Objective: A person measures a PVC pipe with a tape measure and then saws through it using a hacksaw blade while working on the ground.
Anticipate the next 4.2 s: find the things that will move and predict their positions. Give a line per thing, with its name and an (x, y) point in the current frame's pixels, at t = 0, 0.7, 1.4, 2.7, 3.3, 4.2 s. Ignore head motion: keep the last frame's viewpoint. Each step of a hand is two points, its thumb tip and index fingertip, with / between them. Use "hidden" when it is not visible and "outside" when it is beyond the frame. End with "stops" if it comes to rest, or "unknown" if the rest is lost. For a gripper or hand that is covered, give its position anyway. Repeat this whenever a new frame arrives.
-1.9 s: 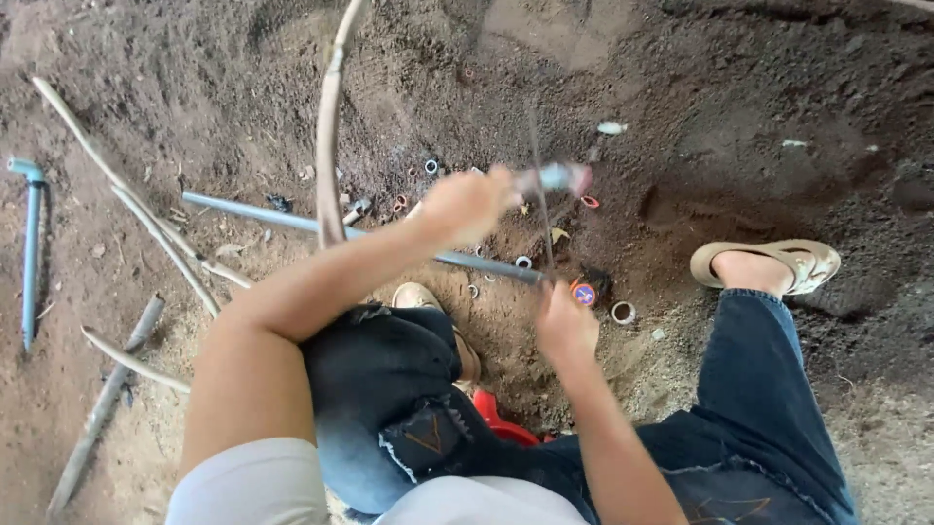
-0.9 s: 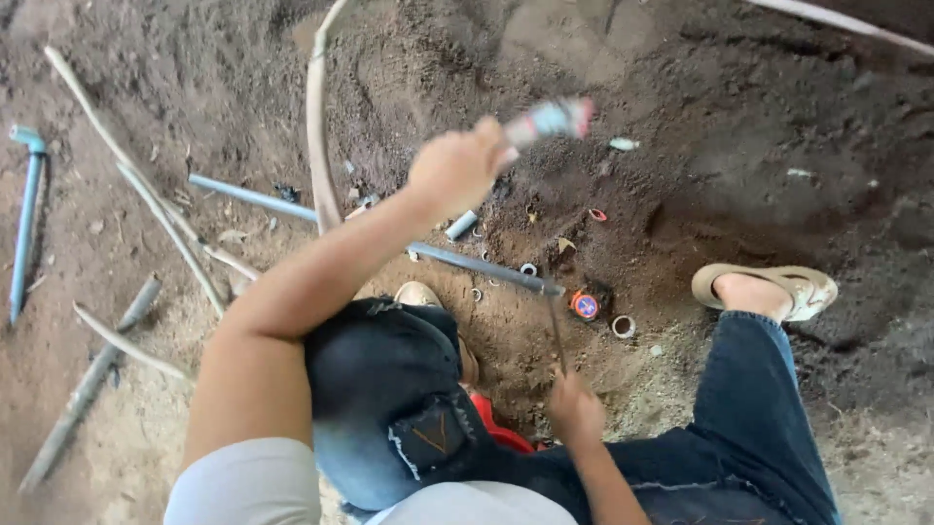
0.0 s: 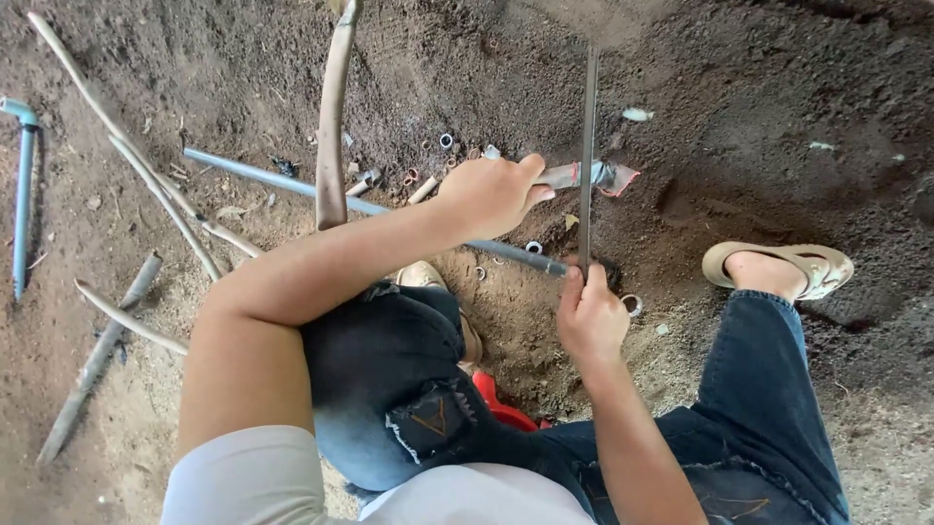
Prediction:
hacksaw blade with black handle: (588, 160) (573, 175) (564, 182) (583, 126) (589, 119) (627, 144)
long beige hose: (330, 153) (330, 157) (329, 153) (345, 144) (351, 138) (374, 139)
hose end piece with blue wrapped connector: (610, 178) (606, 181) (594, 193) (611, 196) (611, 201) (633, 231)
left hand: (543, 191)/(527, 185) (543, 191)/(526, 193) (531, 213)/(516, 202) (554, 215)/(533, 204) (565, 206)/(538, 200) (580, 222)/(560, 221)
right hand: (567, 271)/(570, 275) (564, 284)/(570, 289) (554, 284)/(558, 296) (569, 225)/(575, 238) (560, 234)/(568, 246) (586, 251)/(584, 268)

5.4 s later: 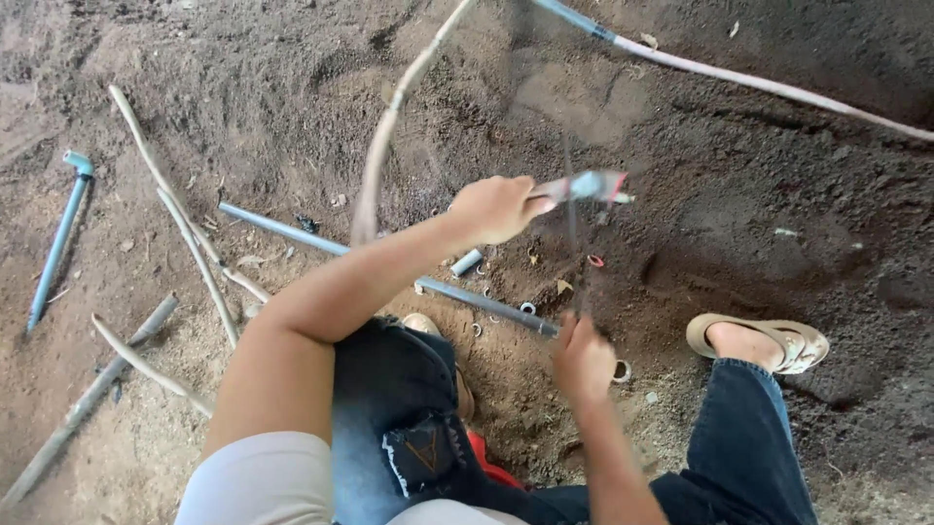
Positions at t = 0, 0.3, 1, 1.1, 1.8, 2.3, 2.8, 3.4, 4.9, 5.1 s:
hacksaw blade with black handle: (572, 230) (575, 228) (577, 191) (562, 226) (564, 212) (561, 227) (554, 227) (570, 230) (607, 184) (563, 242)
long beige hose: (369, 182) (367, 193) (366, 197) (354, 191) (359, 197) (354, 191) (348, 185) (363, 193) (378, 204) (353, 191)
hose end piece with blue wrapped connector: (598, 185) (602, 195) (602, 227) (582, 179) (591, 220) (582, 206) (570, 173) (592, 215) (626, 260) (587, 206)
left hand: (545, 209)/(524, 212) (550, 224)/(525, 217) (535, 242)/(528, 240) (523, 207)/(515, 206) (537, 242)/(523, 241) (532, 235)/(521, 228) (523, 214)/(502, 205) (533, 240)/(533, 241) (558, 275)/(550, 259) (535, 238)/(516, 221)
right hand: (564, 317)/(563, 331) (562, 322)/(568, 324) (559, 293)/(564, 309) (555, 313)/(563, 332) (552, 304)/(563, 315) (550, 308)/(561, 326) (558, 319)/(561, 330) (558, 310)/(561, 321) (585, 276)/(588, 288) (553, 330)/(555, 351)

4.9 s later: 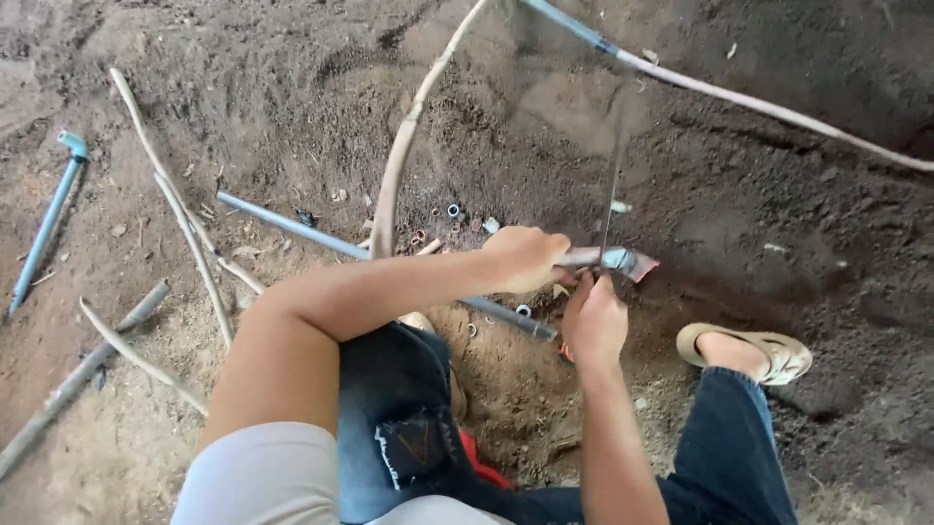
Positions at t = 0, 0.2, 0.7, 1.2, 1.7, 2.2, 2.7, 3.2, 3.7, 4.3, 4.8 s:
hacksaw blade with black handle: (611, 190) (566, 244) (573, 238) (578, 237) (598, 223) (636, 183) (628, 199) (600, 235) (572, 248) (582, 233) (613, 213)
long beige hose: (387, 197) (363, 183) (371, 186) (363, 184) (374, 197) (391, 203) (381, 194) (387, 185) (369, 178) (377, 189) (386, 189)
hose end piece with blue wrapped connector: (629, 262) (593, 209) (597, 188) (605, 218) (615, 263) (633, 278) (627, 279) (627, 251) (602, 225) (621, 248) (633, 249)
left hand: (561, 275)/(554, 260) (541, 238)/(521, 221) (547, 226)/(528, 210) (557, 262)/(536, 245) (555, 272)/(540, 277) (564, 292)/(558, 277) (560, 292)/(549, 272) (565, 273)/(557, 261) (549, 243)/(531, 232) (557, 281)/(556, 264) (559, 276)/(553, 255)
right hand: (586, 278)/(588, 290) (553, 330)/(554, 351) (560, 310)/(557, 330) (563, 298)/(563, 316) (573, 288)/(569, 304) (593, 295)/(585, 302) (579, 293)/(573, 313) (575, 290)/(571, 314) (548, 331)/(548, 341) (571, 308)/(557, 317) (579, 298)/(575, 302)

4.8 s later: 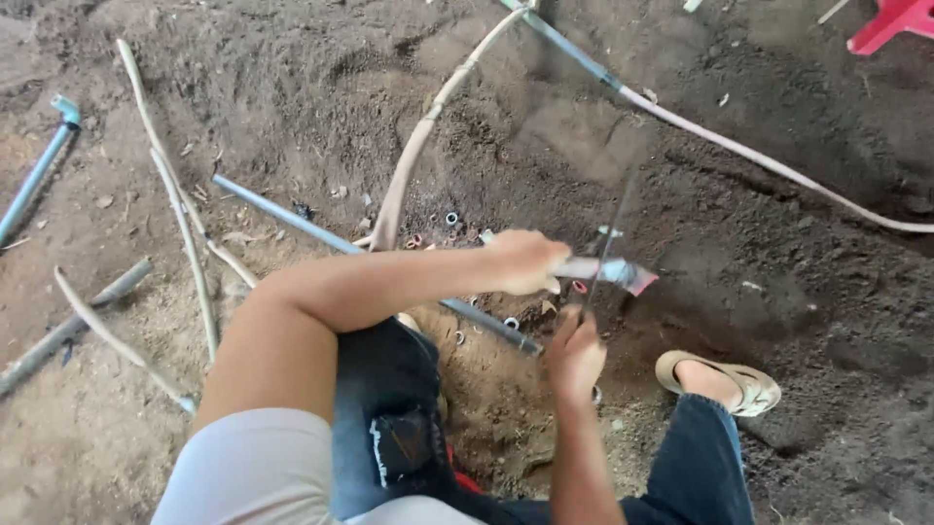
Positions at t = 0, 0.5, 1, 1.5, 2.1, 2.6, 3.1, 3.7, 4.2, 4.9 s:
hacksaw blade with black handle: (610, 241) (577, 312) (751, 262) (717, 262) (622, 244) (568, 325) (619, 208) (604, 306) (620, 211) (677, 227)
long beige hose: (395, 193) (398, 185) (391, 197) (410, 206) (408, 207) (382, 188) (395, 198) (390, 187) (397, 192) (408, 192)
hose end piece with blue wrapped connector: (628, 276) (613, 167) (613, 302) (623, 309) (629, 309) (610, 230) (628, 280) (623, 222) (626, 268) (599, 250)
left hand: (555, 295)/(551, 274) (554, 217)/(534, 200) (548, 307)/(544, 287) (555, 315)/(545, 300) (557, 306)/(548, 293) (540, 248)/(533, 234) (552, 278)/(554, 266) (552, 245)/(546, 230) (549, 273)/(554, 256) (560, 276)/(562, 254)
right hand: (571, 319)/(566, 323) (547, 400)/(536, 395) (635, 321)/(642, 307) (647, 323)/(624, 323) (581, 347)/(568, 335) (534, 412)/(522, 414) (581, 306)/(564, 306) (551, 375)/(536, 377) (581, 294)/(558, 298) (599, 317)/(566, 314)

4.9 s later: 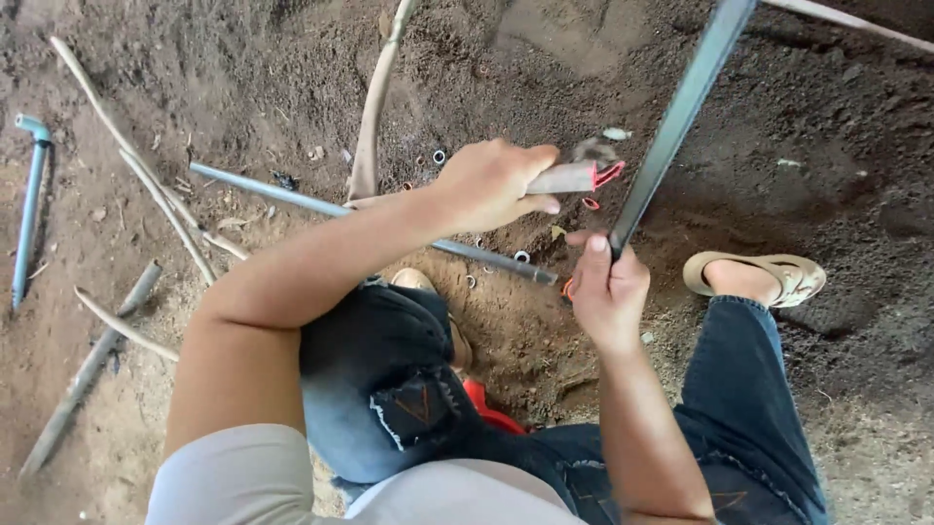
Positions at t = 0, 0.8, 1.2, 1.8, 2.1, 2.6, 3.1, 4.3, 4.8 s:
hacksaw blade with black handle: (682, 114) (734, 144) (732, 159) (650, 164) (627, 161) (678, 255) (629, 237) (592, 253) (564, 265)
long beige hose: (366, 139) (368, 150) (440, 180) (440, 180) (440, 180) (440, 180) (440, 180) (415, 200) (367, 182)
hose end piece with blue wrapped connector: (598, 157) (622, 248) (597, 262) (590, 271) (582, 258) (601, 179) stops
left hand: (550, 201)/(549, 175) (546, 231)/(533, 203) (600, 297)/(586, 253) (567, 264)/(569, 273) (567, 264)/(559, 267) (449, 211)/(449, 183) (443, 302)/(442, 293) (454, 254)/(450, 257) (392, 192)/(404, 198)
right hand: (601, 238)/(565, 241) (653, 224)/(648, 225) (632, 229)/(628, 246) (630, 249)/(607, 263) (617, 214)/(595, 268) (633, 304)/(630, 311) (596, 297)/(591, 294) (560, 311)/(570, 308) (531, 333)/(535, 339)

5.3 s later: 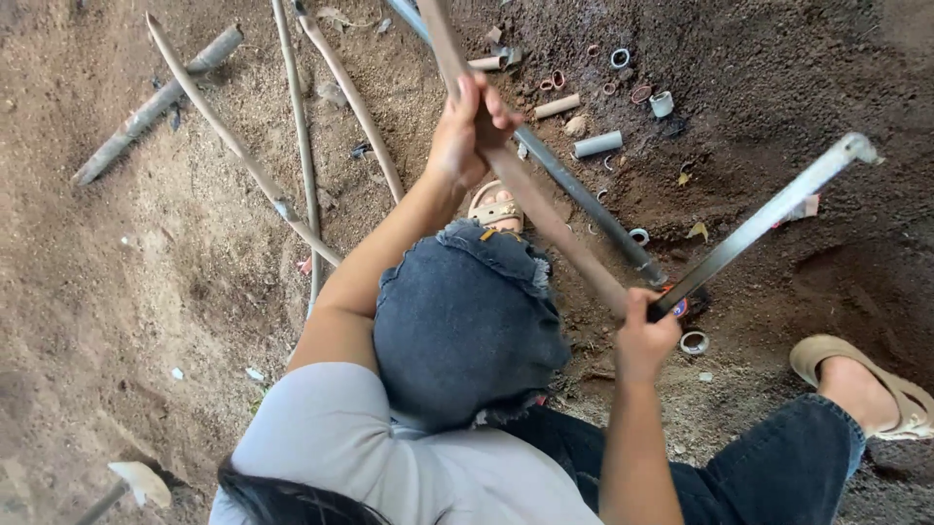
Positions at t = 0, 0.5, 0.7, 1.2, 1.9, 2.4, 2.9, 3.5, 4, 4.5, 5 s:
hacksaw blade with black handle: (759, 223) (750, 268) (757, 259) (764, 266) (767, 258) (765, 259) (763, 253) (854, 206) (735, 202) (723, 272) (573, 234)
long beige hose: (455, 73) (475, 71) stops
short gray PVC pipe piece: (597, 144) (597, 144) (597, 144) (608, 139) (624, 131) (643, 175) stops
short beige hose piece: (556, 106) (556, 106) (556, 106) (556, 106) (556, 106) (569, 100) (650, 93) (695, 208) (605, 262) (606, 306) hidden
left hand: (468, 76)/(487, 83) (562, 167)/(559, 125) (621, 115)/(617, 106) (639, 128)/(632, 117) (612, 155)/(605, 134) (549, 103)/(546, 95) (630, 121)/(632, 113) (665, 230)/(673, 221) (590, 265)/(594, 248) (571, 230)/(592, 221) (561, 238)/(564, 231)
right hand: (636, 291)/(634, 294) (661, 315)/(659, 320) (663, 306)/(654, 319) (664, 313)/(661, 314) (666, 314)/(661, 312) (667, 312)/(663, 309) (664, 311)/(660, 307) (666, 306)/(668, 290) (619, 270)/(622, 271) (647, 318)/(648, 313) (577, 292)/(596, 283)

